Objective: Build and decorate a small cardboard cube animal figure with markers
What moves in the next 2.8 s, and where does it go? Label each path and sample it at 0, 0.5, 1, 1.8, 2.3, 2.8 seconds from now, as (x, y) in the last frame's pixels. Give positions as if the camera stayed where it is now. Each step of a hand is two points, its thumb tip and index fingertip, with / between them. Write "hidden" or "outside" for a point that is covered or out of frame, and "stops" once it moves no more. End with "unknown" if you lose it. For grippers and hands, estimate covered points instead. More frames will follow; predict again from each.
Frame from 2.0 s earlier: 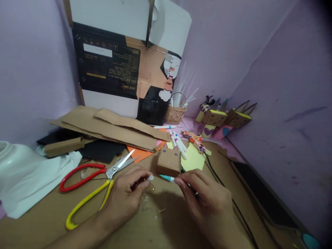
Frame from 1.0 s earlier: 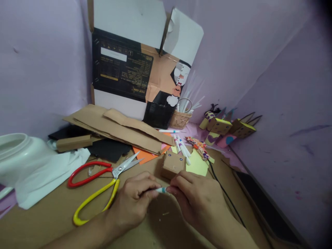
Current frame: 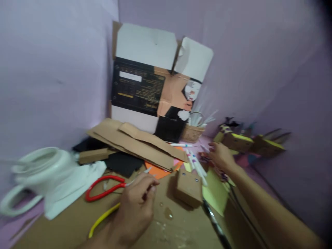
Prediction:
white marker with teal band: (206, 161) (206, 150) (206, 150) (206, 150) (206, 150) hidden
crumpled white tissue: (73, 185) (93, 173) (167, 215) outside (109, 240) hidden
left hand: (151, 186)/(158, 187) (82, 177)/(86, 183) (153, 219)/(160, 225) outside (94, 243)/(109, 235) (123, 165)/(124, 150)
right hand: (206, 150)/(204, 145) (222, 171)/(217, 167) (222, 211)/(215, 209) (212, 219)/(206, 217) (213, 218)/(206, 218) (195, 203)/(200, 171)

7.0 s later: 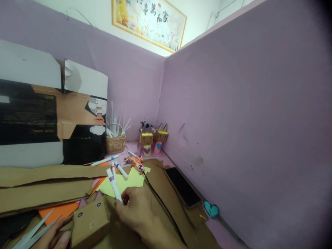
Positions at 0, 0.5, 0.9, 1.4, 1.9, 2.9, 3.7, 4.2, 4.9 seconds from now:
white marker with pink band: (114, 185) (114, 186) (115, 187) (115, 186) (128, 178) (117, 171) outside outside outside
right hand: (119, 201)/(119, 204) (119, 201)/(120, 203) (121, 201)/(121, 203) (121, 200)/(121, 205) (132, 187)/(133, 191) (116, 179)/(119, 179) outside unknown

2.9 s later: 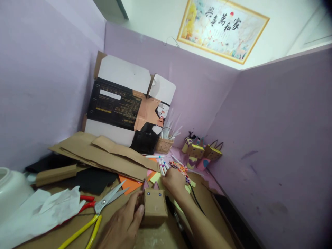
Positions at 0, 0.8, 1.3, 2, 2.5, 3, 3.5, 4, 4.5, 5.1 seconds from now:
white marker with pink band: (167, 169) outside outside outside outside (183, 208) (181, 210) (199, 213) (202, 227) (197, 230)
white cap of pink marker: hidden hidden hidden outside (131, 195) (138, 190) stops
right hand: (165, 176)/(166, 177) outside unknown

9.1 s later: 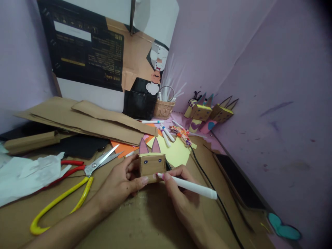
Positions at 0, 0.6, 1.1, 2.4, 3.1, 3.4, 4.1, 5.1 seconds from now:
white marker with pink band: (187, 185) (186, 185) (188, 183) (188, 183) (191, 186) (186, 186) (186, 186) (197, 183)
right hand: (165, 174)/(166, 182) (164, 176)/(166, 186) (166, 172)/(168, 182) (166, 172)/(167, 183) (168, 175)/(170, 185) (163, 177)/(162, 182) (163, 177)/(162, 182) (172, 173)/(172, 179)

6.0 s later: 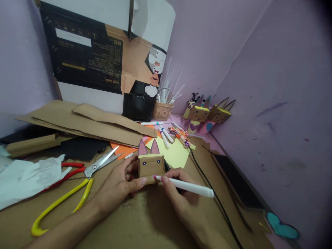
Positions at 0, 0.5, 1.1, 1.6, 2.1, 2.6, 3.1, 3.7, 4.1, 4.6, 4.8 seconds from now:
white marker with pink band: (185, 185) (188, 188) (184, 187) (184, 187) (201, 179) (189, 184) (187, 185) (184, 188) (183, 185) (185, 183) (187, 183)
right hand: (164, 177)/(163, 184) (164, 178)/(163, 183) (161, 178)/(160, 183) (162, 178)/(161, 184) (178, 168)/(177, 176) (168, 175)/(168, 182) (165, 177)/(165, 183) (161, 180)/(160, 186) (160, 177)/(160, 184) (164, 174)/(164, 182) (166, 174)/(166, 182)

